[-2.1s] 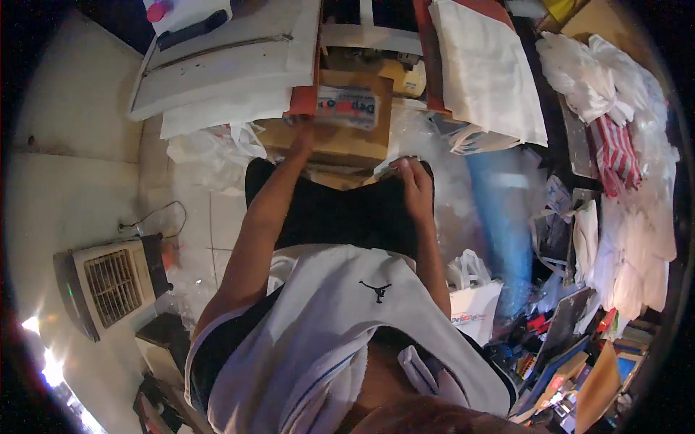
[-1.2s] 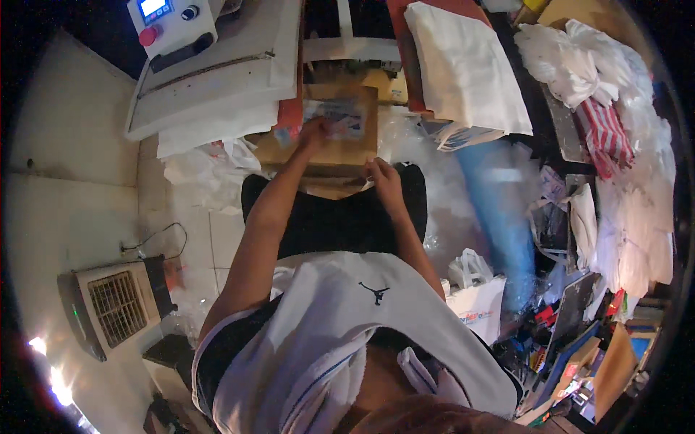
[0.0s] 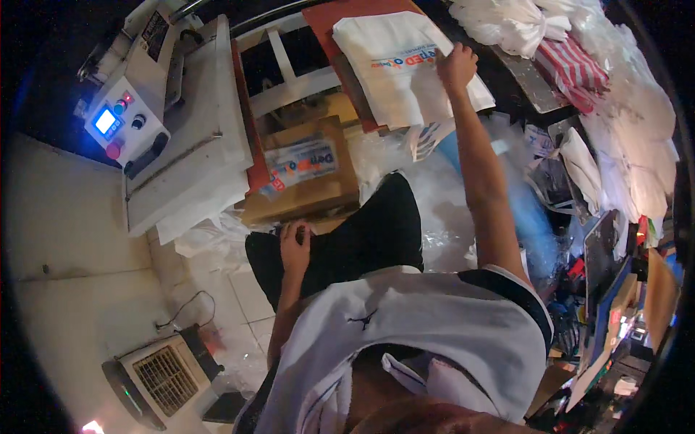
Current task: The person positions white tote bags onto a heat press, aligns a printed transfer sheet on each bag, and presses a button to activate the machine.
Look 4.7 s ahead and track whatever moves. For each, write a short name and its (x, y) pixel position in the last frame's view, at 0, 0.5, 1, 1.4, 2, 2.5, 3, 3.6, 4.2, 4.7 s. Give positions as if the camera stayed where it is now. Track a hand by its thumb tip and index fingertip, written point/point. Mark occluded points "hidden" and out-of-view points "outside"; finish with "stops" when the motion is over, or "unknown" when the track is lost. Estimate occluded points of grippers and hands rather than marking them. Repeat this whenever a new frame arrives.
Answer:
heat press head with control panel: (172, 125) (172, 125) (165, 124) (204, 117) (331, 41) (369, 28) (374, 32) (369, 41) (364, 47) (368, 59)
printed logo transfer sheet: hidden hidden hidden hidden (164, 181) (164, 181) (178, 161) (186, 152) (153, 169) hidden
left hand: (307, 228)/(305, 225) (159, 192)/(151, 181) (153, 152)/(150, 144) (206, 114)/(198, 104) (224, 201)/(226, 195) (157, 181)/(160, 178) (169, 168)/(158, 170) (162, 168)/(153, 168) (166, 141)/(165, 140) (439, 197)/(437, 188)
right hand: (432, 51)/(448, 49) (392, 66)/(417, 58) (405, 51)/(426, 45) (296, 41)/(295, 30) (346, 46)/(350, 36) (419, 33)/(417, 24) (446, 33)/(442, 26) (439, 32)/(435, 23) (443, 29)/(447, 22) (442, 26)/(439, 17)

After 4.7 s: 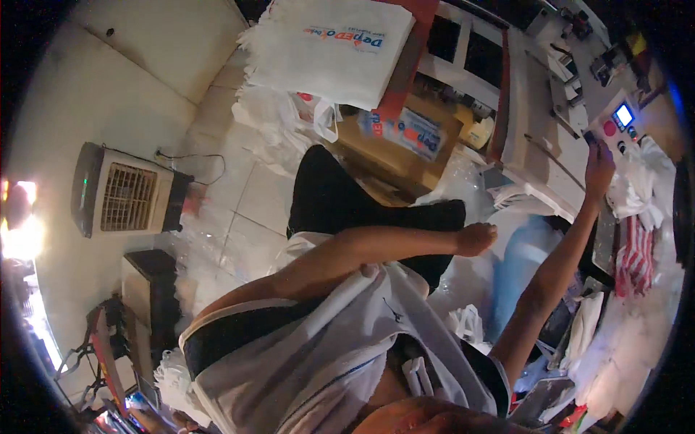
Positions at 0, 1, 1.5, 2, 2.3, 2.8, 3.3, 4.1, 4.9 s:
white tote bag: hidden hidden (447, 363) (449, 345) (566, 328) (471, 220) (335, 66) (328, 47) (338, 52)
left hand: (485, 250)/(489, 242) (397, 211)/(396, 212) (392, 208)/(391, 210) (423, 214)/(423, 218) (479, 219)/(479, 264) (406, 94)/(441, 84) (258, 86)/(255, 79) (267, 71)/(257, 83) (351, 51)/(352, 28)
right hand: (593, 141)/(596, 134) (564, 208)/(567, 207) (444, 327)/(441, 328) (477, 332)/(475, 324) (520, 297)/(522, 263) (417, 89)/(404, 81) (464, 52)/(437, 50) (394, 66)/(404, 62) (416, 85)/(425, 86)

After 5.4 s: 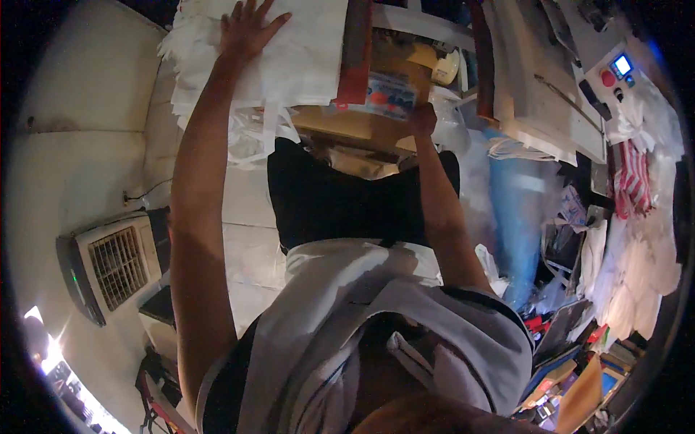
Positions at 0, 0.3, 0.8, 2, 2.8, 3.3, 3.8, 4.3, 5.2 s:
heat press head with control panel: (565, 63) (565, 63) (565, 63) (565, 63) (554, 40) (528, 22) outside outside outside
printed logo transfer sheet: (386, 95) (391, 98) outside (270, 19) (260, 21) (265, 31) (265, 31) hidden hidden
left hand: (266, 25)/(286, 8) (275, 20)/outside (259, 4)/outside (292, 21)/(251, 10) (295, 20)/(266, 5) (360, 183)/(359, 175) (340, 177)/(338, 171) (335, 175)/(334, 172) (432, 120)/(427, 112)
right hand: (403, 102)/(417, 108) (418, 106)/(424, 109) outside (503, 36)/(508, 34) (584, 93)/(592, 88) (549, 61)/(561, 56) outside outside (294, 0)/outside

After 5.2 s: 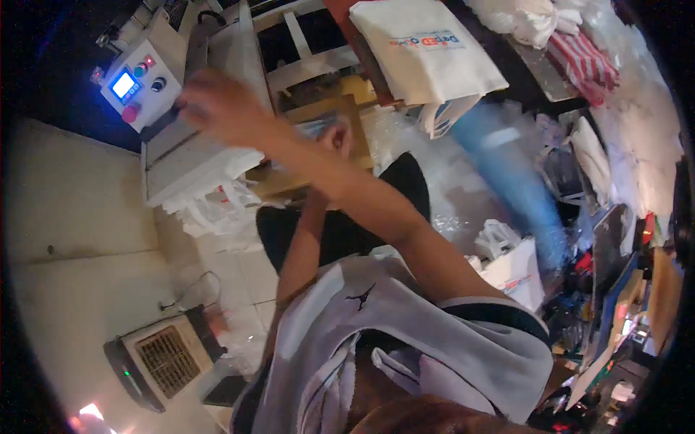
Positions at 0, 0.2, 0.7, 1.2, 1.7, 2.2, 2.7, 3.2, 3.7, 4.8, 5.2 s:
printed logo transfer sheet: (426, 41) (426, 41) (437, 41) (429, 40) (440, 40) (522, 109) hidden hidden hidden hidden hidden
white tote bag: hidden hidden hidden hidden (464, 271) (464, 271) (469, 298) (465, 282) (526, 141) (558, 62) (476, 29)
left hand: (350, 134)/(346, 130) (392, 71)/(379, 52) (406, 77)/(382, 42) (404, 78)/(380, 44) (398, 79)/(377, 42) (390, 74)/(375, 39) (428, 121)/(429, 113) (435, 208)/(436, 193) (469, 152)/(466, 138) outside (407, 13)/(398, 8)
right hand: (190, 109)/(192, 96) (375, 35)/(377, 31) (396, 50)/(408, 47) (391, 53)/(403, 46) (461, 38)/(470, 37) (524, 166)/(522, 167) (447, 296)/(450, 306) (488, 276)/(485, 283) (564, 117)/(557, 123) (602, 86)/(610, 71) (550, 37)/(529, 36)

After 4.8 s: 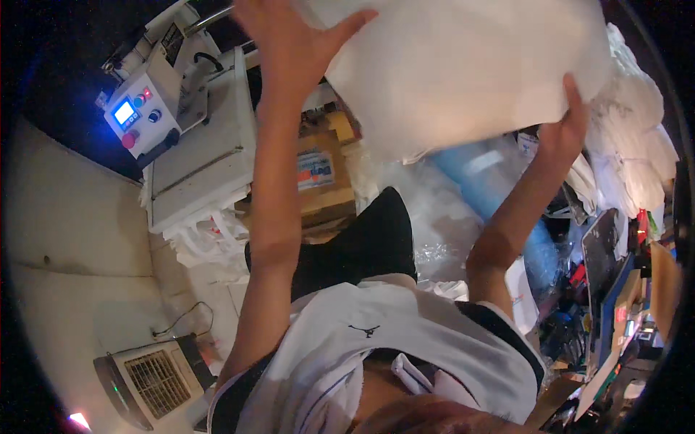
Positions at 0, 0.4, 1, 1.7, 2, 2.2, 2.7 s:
white tote bag: (462, 65) (422, 57) (388, 79) stops
left hand: (374, 17)/outside (365, 51)/(358, 47) (365, 83)/(348, 67) (396, 122)/(389, 101) (377, 90)/(364, 70) (382, 96)/(367, 76) (343, 97)/(341, 90)
right hand: (546, 80)/(555, 63) (501, 49)/(482, 53) (458, 98)/(468, 95) (451, 82)/(458, 77) (380, 81)/(379, 71) (422, 80)/(420, 66) (435, 134)/(433, 127)

